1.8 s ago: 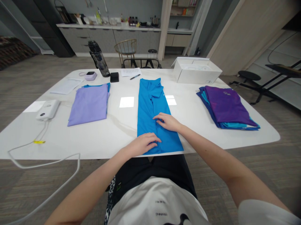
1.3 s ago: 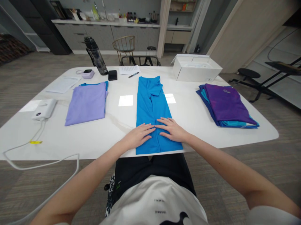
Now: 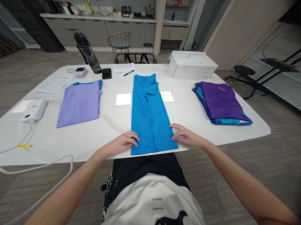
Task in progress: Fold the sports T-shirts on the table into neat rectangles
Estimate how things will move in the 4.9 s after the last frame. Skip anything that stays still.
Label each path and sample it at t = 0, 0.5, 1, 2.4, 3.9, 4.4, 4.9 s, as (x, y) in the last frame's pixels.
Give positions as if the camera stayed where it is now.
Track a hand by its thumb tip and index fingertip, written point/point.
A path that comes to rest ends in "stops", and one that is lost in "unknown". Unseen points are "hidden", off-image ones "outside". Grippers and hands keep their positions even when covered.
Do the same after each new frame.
bright blue sports T-shirt: (150, 111) (150, 111) (148, 98) (147, 91) (147, 87) stops
left hand: (135, 144)/(138, 149) (139, 139)/(141, 141) (140, 92)/(139, 93) unknown
right hand: (175, 140)/(172, 141) (173, 136)/(170, 137) (160, 91)/(161, 93) (156, 72)/(156, 74) (149, 91)/(150, 87) (150, 91)/(150, 87) (154, 97)/(155, 92)

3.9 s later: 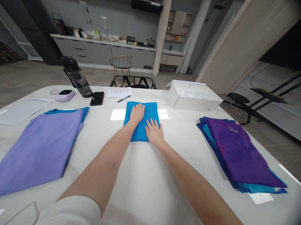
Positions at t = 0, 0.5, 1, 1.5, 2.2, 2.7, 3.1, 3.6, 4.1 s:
bright blue sports T-shirt: (143, 121) (143, 121) (143, 121) (142, 123) (142, 123) (142, 125) (142, 125) (143, 133) (142, 181)
left hand: (144, 110)/(144, 107) (143, 131)/(143, 124) (136, 139)/(134, 128) (124, 143)/(124, 135) (123, 140)/(123, 136) (121, 144)/(124, 140) (121, 144)/(125, 141) (118, 156)/(123, 148) outside/(117, 214)
right hand: (146, 126)/(147, 120) (146, 128)/(147, 120) (151, 137)/(153, 127) (161, 141)/(161, 134) (161, 139)/(159, 137) (163, 142)/(162, 139) (163, 142)/(161, 139) (165, 154)/(162, 151) (175, 218)/(173, 221)

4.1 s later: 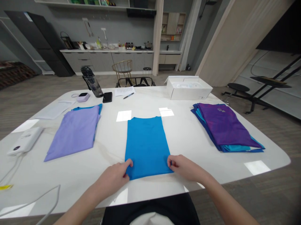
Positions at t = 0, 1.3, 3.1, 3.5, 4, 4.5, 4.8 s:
bright blue sports T-shirt: (147, 146) (148, 146) (234, 134) (229, 129) (222, 129) (224, 125) (224, 125)
left hand: (126, 172)/(132, 167) (136, 125)/(133, 122) (220, 112)/(217, 110) (215, 104)/(213, 102) (212, 113)/(214, 106) (223, 139)/(222, 129) (194, 132)/(197, 129)

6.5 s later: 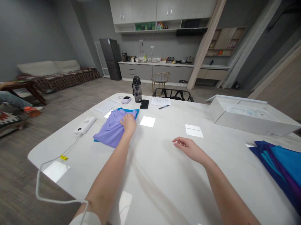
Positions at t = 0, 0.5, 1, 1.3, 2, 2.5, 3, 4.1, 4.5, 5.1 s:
lavender printed sports T-shirt: (113, 128) (166, 140) (170, 156) (177, 160) (182, 172) (185, 177) (173, 170) (177, 179) stops
left hand: (132, 117)/(133, 117) (195, 168)/(195, 171) (168, 136)/(162, 129) (183, 138)/(180, 131) (195, 136)/(191, 131) (200, 137)/(199, 139) (161, 127)/(159, 123) (175, 124)/(174, 125) (177, 136)/(182, 132) (166, 118)/(169, 118)
right hand: (175, 143)/(173, 144) (192, 140)/(190, 139) (186, 164)/(185, 161) (183, 175)/(189, 177) (191, 175)/(198, 179) (209, 154)/(213, 160) (188, 150)/(185, 145) (181, 143)/(181, 140) (186, 135)/(183, 136) (178, 136)/(182, 131)

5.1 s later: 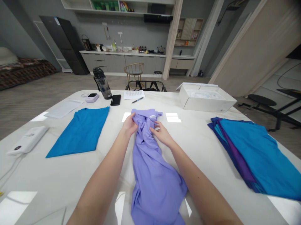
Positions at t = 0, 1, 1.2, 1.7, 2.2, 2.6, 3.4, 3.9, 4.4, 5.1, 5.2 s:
lavender printed sports T-shirt: (153, 167) (154, 163) (155, 162) (155, 162) (161, 160) (160, 161) (159, 159) (159, 156) (159, 148) stops
left hand: (137, 112)/(139, 112) (119, 118)/(112, 112) (132, 119)/(132, 113) (142, 130)/(141, 122) (141, 131)/(138, 121) (141, 131)/(138, 121) (142, 133)/(132, 123) (145, 121)/(141, 116) (146, 114)/(143, 109) (146, 111)/(144, 106) (146, 111)/(144, 106)
right hand: (150, 128)/(154, 122) (172, 126)/(171, 123) (162, 125)/(162, 125) (151, 123)/(154, 124) (205, 122)/(207, 124) (185, 125)/(183, 120) (172, 124)/(179, 120) (164, 121)/(167, 116) (163, 114)/(165, 109) (162, 113)/(163, 110) (160, 118)/(160, 115)

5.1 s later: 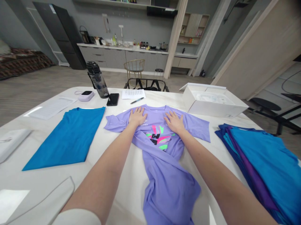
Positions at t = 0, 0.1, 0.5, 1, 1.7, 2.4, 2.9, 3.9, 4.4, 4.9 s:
lavender printed sports T-shirt: (161, 156) (161, 156) (162, 155) (162, 154) (164, 156) (157, 171) (153, 178) (161, 176) (159, 169) (157, 160)
left hand: (147, 114)/(144, 108) (147, 114)/(144, 108) (145, 114)/(145, 113) (166, 159)/(161, 145) (166, 171)/(170, 158) outside outside (145, 156)/(140, 143) (135, 122)/(131, 119) (135, 113)/(130, 109)
right hand: (165, 118)/(165, 113) (162, 124)/(162, 119) (160, 134)/(162, 126) (162, 131)/(163, 124) (184, 175)/(188, 172) outside/(165, 215) outside (179, 156)/(178, 149) (182, 120)/(182, 117) (169, 115)/(172, 111)

